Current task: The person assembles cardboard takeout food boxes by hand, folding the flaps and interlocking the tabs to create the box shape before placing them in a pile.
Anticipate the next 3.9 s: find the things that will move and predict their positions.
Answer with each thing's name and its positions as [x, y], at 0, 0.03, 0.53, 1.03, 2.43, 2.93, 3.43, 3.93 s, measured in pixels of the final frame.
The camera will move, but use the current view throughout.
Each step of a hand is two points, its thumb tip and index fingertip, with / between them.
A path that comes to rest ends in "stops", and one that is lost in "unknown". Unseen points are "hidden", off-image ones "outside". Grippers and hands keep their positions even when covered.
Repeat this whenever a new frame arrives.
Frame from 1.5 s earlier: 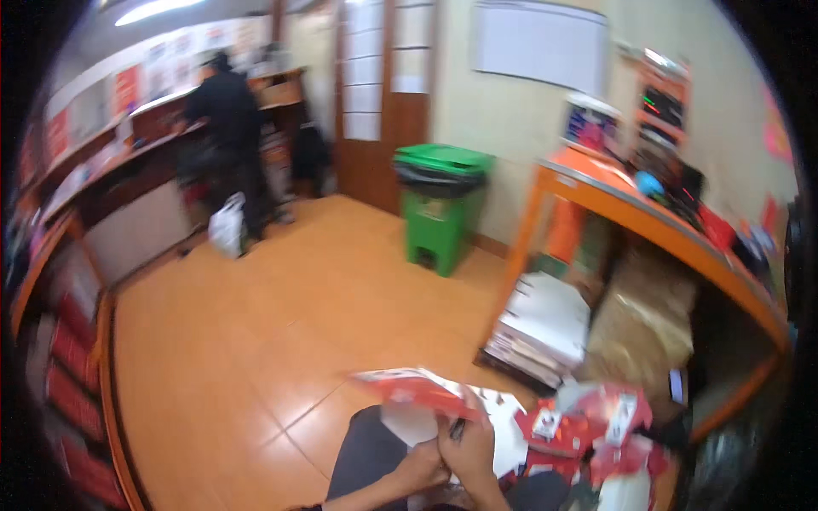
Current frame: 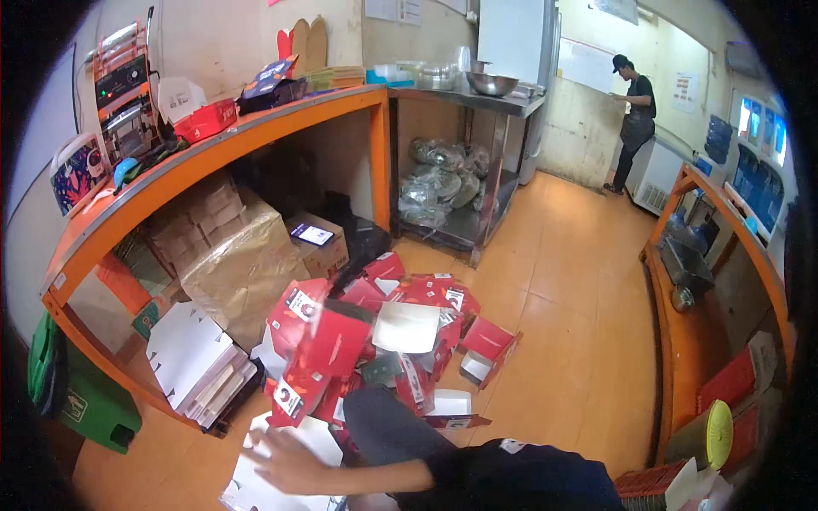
red printed cardboard takeout box: [336, 341] [341, 336] [352, 345] stops
red printed cardboard takeout box: [279, 470] [279, 470] [292, 461] [266, 476] outside outside outside outside
left hand: [257, 505]/[250, 496] [259, 500]/[253, 491] [282, 467]/[278, 458] outside/[256, 503] [221, 502]/[223, 490] outside outside [275, 505]/[259, 497]
right hand: [263, 468]/[246, 447] [260, 474]/[243, 457] outside/[267, 497] outside [230, 499]/[223, 495] [233, 508]/[211, 506] [238, 510]/[221, 510] outside/[172, 486]

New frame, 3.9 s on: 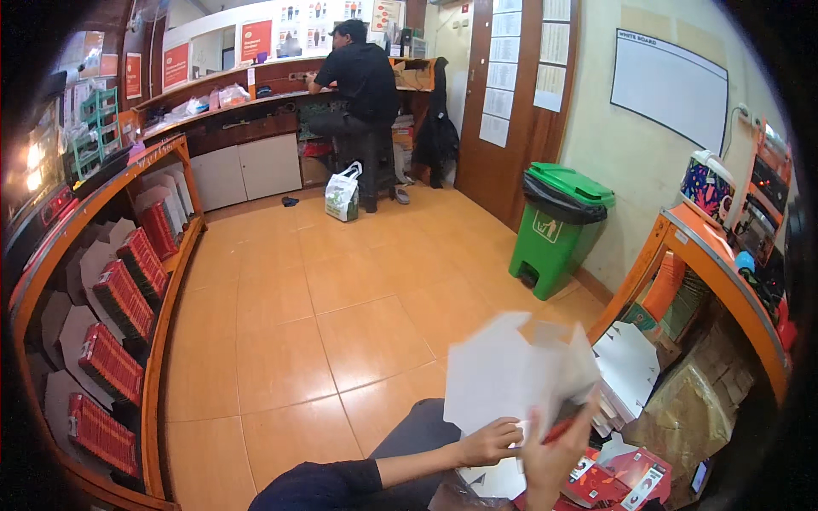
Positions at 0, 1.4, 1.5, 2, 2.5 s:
red printed cardboard takeout box: [518, 377] [524, 388] [522, 389] [463, 413] [552, 461]
left hand: [508, 447]/[524, 438] [524, 454]/[537, 434] [527, 454]/[544, 430] [500, 425]/[509, 406] [502, 468]/[516, 455]
right hand: [549, 411]/[587, 384] [557, 402]/[563, 389] [587, 401]/[584, 394] [519, 427]/[528, 418] [587, 475]/[611, 469]

